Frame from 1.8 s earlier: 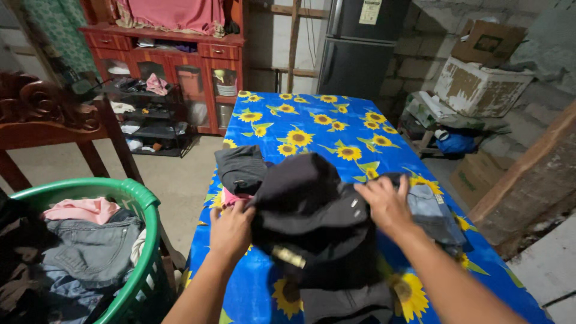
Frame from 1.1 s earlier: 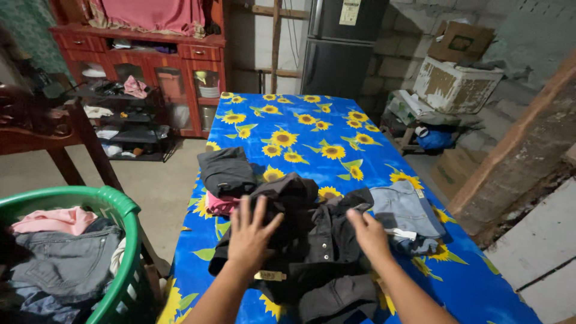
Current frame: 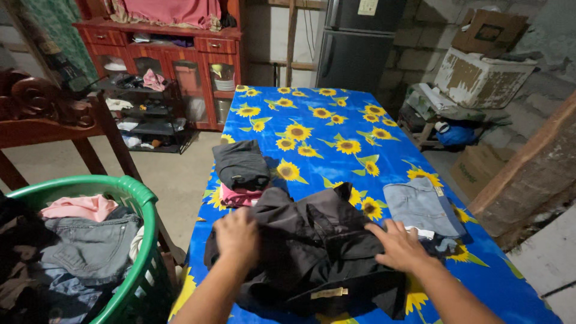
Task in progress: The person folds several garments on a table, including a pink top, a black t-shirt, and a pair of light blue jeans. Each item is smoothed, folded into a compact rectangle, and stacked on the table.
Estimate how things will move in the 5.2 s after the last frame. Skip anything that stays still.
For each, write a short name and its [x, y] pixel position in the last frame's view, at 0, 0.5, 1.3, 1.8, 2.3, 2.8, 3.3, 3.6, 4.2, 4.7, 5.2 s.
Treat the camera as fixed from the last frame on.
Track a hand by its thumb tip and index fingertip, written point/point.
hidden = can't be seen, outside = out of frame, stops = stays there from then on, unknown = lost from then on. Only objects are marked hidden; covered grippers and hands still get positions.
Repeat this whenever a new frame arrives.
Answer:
black pants: [311, 248] [312, 245] [316, 246] [315, 247] [315, 243] [318, 246] [329, 237] [338, 234] [335, 227] [314, 192] [341, 229]
left hand: [251, 236]/[246, 223] [303, 283]/[300, 259] [306, 266]/[311, 239] [283, 268]/[273, 230] [268, 288]/[284, 275] [308, 220]/[299, 202] [252, 237]/[260, 222] [294, 270]/[274, 212] [266, 219]/[268, 203] [214, 193]/[218, 188] [234, 265]/[260, 257]
right hand: [380, 260]/[369, 228] [373, 262]/[356, 230] [366, 254]/[360, 228] [393, 252]/[398, 249] [370, 207]/[380, 196] [320, 241]/[313, 225] [396, 251]/[388, 242] [401, 240]/[394, 232] [386, 212]/[378, 207] [346, 142]/[342, 135] [436, 241]/[424, 236]

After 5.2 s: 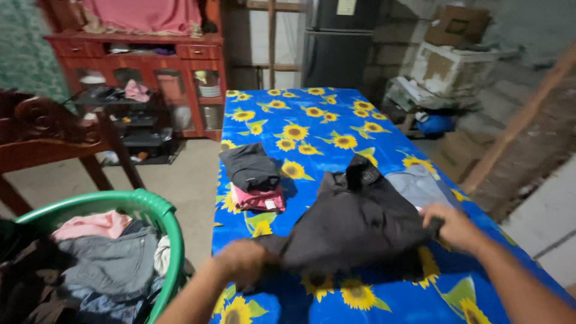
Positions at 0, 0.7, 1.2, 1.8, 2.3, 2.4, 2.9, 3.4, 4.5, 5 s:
black pants: [353, 227] [374, 265] [357, 262] [344, 250] [350, 251] [349, 253] [362, 253] [367, 240] [328, 241] [331, 250]
left hand: [259, 275]/[282, 264] [311, 244]/[303, 228] [294, 268]/[296, 265] [294, 232]/[290, 219] [300, 246]/[308, 244] [299, 218]/[305, 216] [322, 231]/[334, 220] [335, 216]/[326, 209] [269, 203]/[253, 198] [306, 292]/[304, 257]
right hand: [437, 228]/[426, 225] [439, 256]/[438, 249] [385, 258]/[388, 242] [367, 207]/[364, 195] [363, 218]/[350, 217] [365, 222]/[351, 222] [383, 218]/[369, 215] [398, 186]/[384, 183] [359, 217]/[361, 209] [369, 271]/[352, 250]

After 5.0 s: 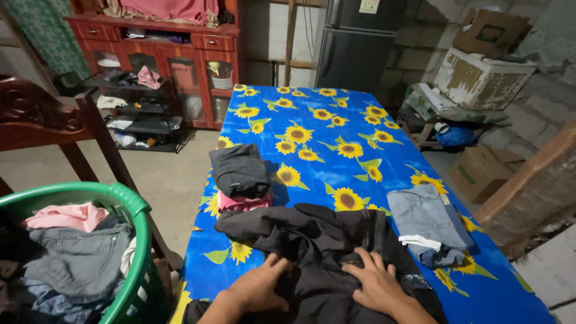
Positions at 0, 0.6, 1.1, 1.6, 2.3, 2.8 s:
black pants: [320, 265] [326, 275] [317, 269] [313, 276] [302, 268] [297, 279]
left hand: [283, 311]/[289, 270] [255, 258]/[262, 265] [240, 231]/[221, 222] [203, 248]/[181, 240] [190, 222]/[197, 217] [191, 225]/[187, 240]
right hand: [360, 295]/[345, 267] [377, 311]/[362, 285] [369, 311]/[356, 286] [352, 283]/[350, 267] [329, 253]/[325, 247] [325, 282]/[327, 275]

